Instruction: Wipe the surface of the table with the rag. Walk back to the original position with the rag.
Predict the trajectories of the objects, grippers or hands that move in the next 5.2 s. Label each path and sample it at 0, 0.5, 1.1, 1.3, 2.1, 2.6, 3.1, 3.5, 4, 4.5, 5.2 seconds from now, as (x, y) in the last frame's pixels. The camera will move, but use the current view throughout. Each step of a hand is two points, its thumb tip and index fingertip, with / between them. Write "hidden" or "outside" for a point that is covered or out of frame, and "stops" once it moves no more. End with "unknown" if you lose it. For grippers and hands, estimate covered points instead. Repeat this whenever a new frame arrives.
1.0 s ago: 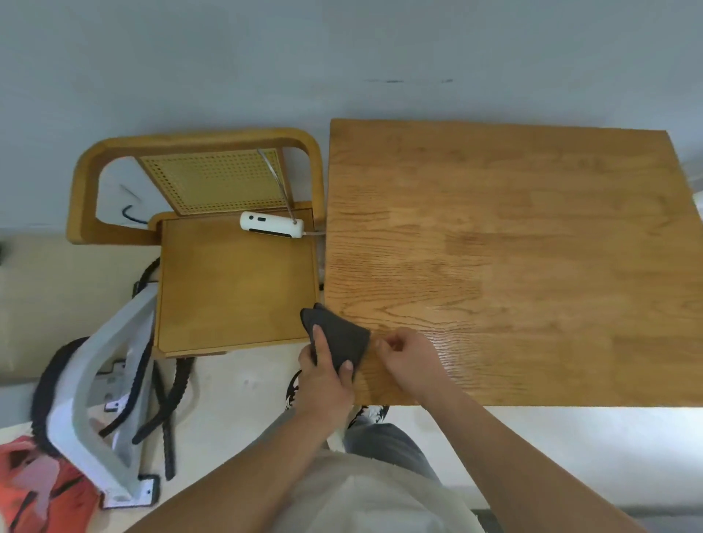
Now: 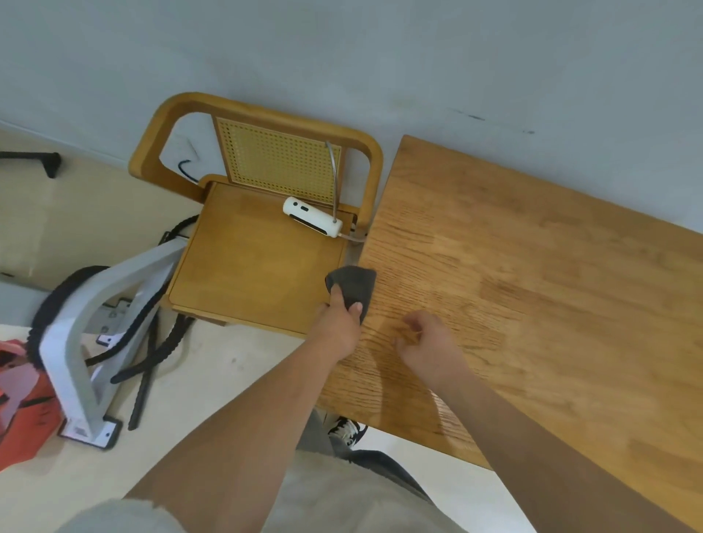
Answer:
dark gray and green rag: (351, 289) (358, 274) (381, 235) (397, 193) (410, 156) (431, 141) (418, 263) (389, 364) (370, 373) (184, 414) (36, 390)
left hand: (356, 301)/(334, 282) (360, 284)/(341, 264) (375, 260)/(373, 223) (393, 217)/(391, 180) (407, 177)/(407, 142) (420, 155)/(438, 138) (406, 291)/(439, 278) (377, 412)/(411, 378) (363, 397)/(364, 344) (151, 342)/(199, 336) outside/(39, 348)
right hand: (394, 336)/(402, 318) (389, 277)/(396, 258) (408, 235)/(422, 176) (406, 235)/(433, 169) (404, 233)/(445, 171) (402, 236)/(443, 198) (436, 303)/(441, 299) (405, 399)/(410, 397) (389, 362)/(379, 360) (207, 348)/(215, 342) (30, 336)/(44, 328)

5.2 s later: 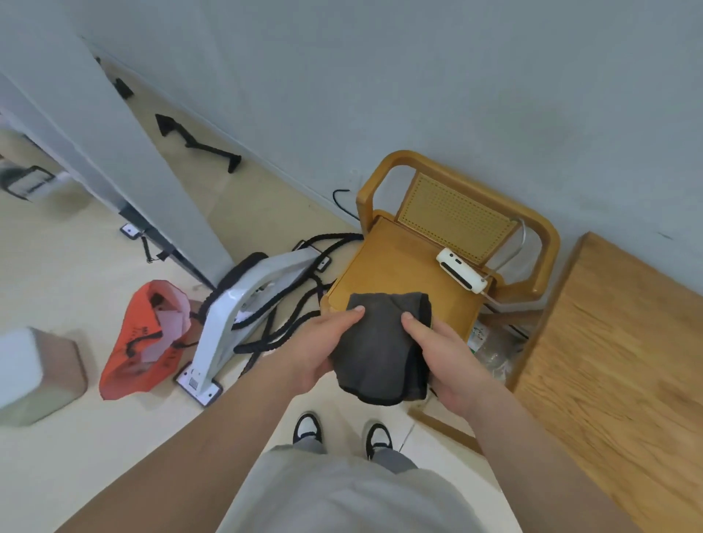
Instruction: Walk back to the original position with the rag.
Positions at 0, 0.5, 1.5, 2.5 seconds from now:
dark gray and green rag: (381, 347) (335, 369) outside outside
left hand: (366, 311)/(372, 318) (316, 371)/(317, 357) outside outside
right hand: (402, 311)/(396, 306) (334, 329)/(328, 338) outside outside

